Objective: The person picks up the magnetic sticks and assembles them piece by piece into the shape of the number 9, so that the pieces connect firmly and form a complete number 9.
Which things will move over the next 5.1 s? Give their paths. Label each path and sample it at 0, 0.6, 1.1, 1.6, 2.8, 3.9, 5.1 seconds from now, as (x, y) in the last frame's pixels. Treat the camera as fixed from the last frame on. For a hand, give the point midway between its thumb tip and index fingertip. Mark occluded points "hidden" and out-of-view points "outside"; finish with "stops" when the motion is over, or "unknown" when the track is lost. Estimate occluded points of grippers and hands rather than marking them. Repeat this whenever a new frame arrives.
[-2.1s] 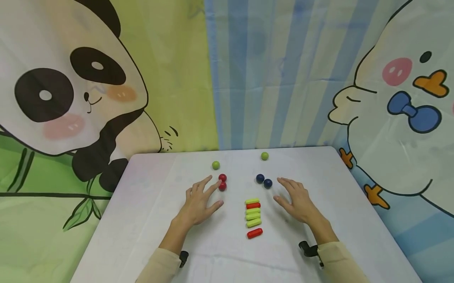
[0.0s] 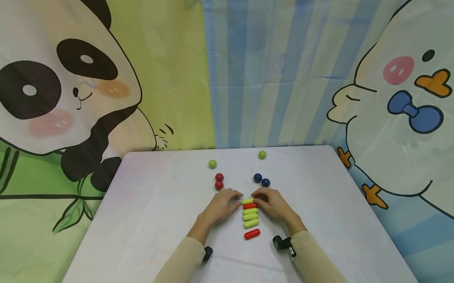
yellow magnetic stick: (248, 201) (243, 199) (242, 196) (241, 191) stops
dark blue magnetic ball: (265, 182) (265, 182) (265, 182) (265, 182) (265, 182) (265, 185) (251, 188)
left hand: (240, 201) (239, 200) (237, 197) (237, 192) stops
right hand: (251, 200) (246, 198) (243, 196) (243, 193) (260, 179) (264, 186) (249, 189)

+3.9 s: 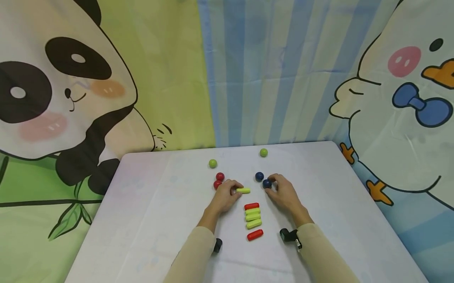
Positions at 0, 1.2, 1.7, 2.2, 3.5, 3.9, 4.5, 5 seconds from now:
dark blue magnetic ball: (267, 184) (252, 187) (253, 188) stops
left hand: (240, 191) (238, 189) (238, 189) (239, 188) (215, 179) (211, 183) (210, 187) (215, 188)
right hand: (266, 185) (251, 189) stops

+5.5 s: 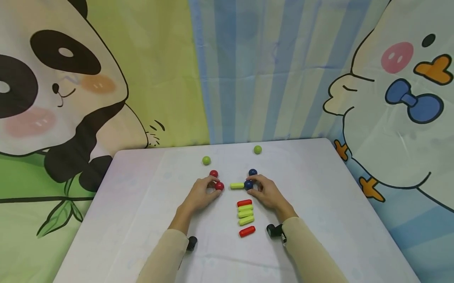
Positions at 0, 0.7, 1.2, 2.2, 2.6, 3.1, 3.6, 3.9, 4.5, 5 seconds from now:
red magnetic stick: (245, 203) (245, 203) (245, 203) (245, 203) (246, 203) (245, 202) (241, 201) (237, 199) (228, 198) (225, 198)
left hand: (218, 187) (225, 186) (227, 190) (245, 203) (248, 204) (245, 202) (242, 202) (238, 201) (227, 200) (221, 198)

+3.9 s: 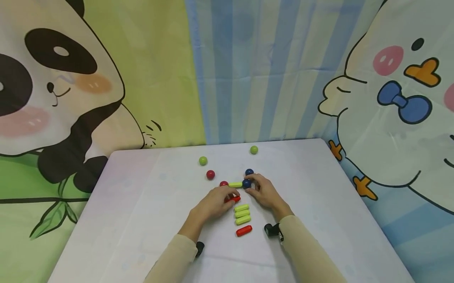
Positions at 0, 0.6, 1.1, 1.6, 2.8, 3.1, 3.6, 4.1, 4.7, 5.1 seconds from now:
red magnetic stick: (234, 199) (225, 197) stops
left hand: (235, 201) (224, 199) (219, 198) (219, 198) (221, 195) (220, 195) (205, 184) (205, 175) (211, 175) (209, 177)
right hand: (244, 184) (244, 185) (244, 185) (244, 185) (244, 185) (244, 184) (240, 183) (228, 190) (223, 194) (220, 197)

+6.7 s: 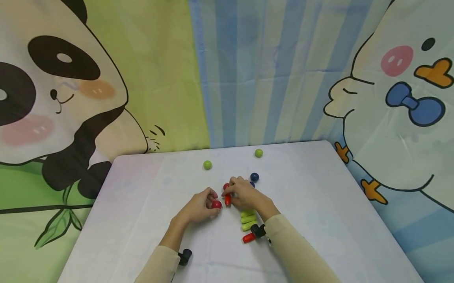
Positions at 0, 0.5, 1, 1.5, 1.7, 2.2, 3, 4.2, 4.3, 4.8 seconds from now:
red magnetic ball: (216, 205) (223, 210) (225, 210) (227, 211) (227, 210) (226, 209) stops
left hand: (216, 205) (222, 208) (221, 210) (224, 210) stops
right hand: (225, 199) (223, 200) (223, 200) (228, 191) (236, 186) (244, 189) (242, 185) (246, 213) stops

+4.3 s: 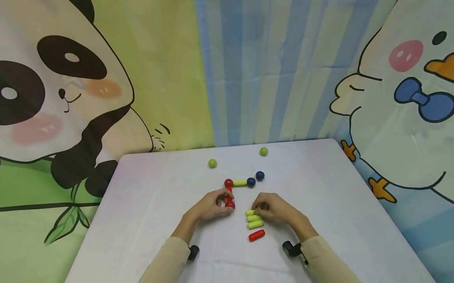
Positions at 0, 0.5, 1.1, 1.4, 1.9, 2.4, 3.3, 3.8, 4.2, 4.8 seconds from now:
yellow magnetic stick: (252, 212) (252, 209) (248, 206) (246, 205) (242, 206) stops
yellow magnetic stick: (254, 218) (254, 218) (254, 218) (254, 218) (254, 218) (254, 218) (254, 218) (255, 219) (260, 219) (267, 214)
left hand: (231, 206) (231, 206) (231, 205) (231, 205) (231, 205) (233, 207) (234, 208) (235, 207) (234, 207) (238, 188)
right hand: (252, 212) (250, 211) (246, 208) (243, 208) (240, 209) (242, 208) (247, 211) (253, 218) (257, 218) (263, 215)

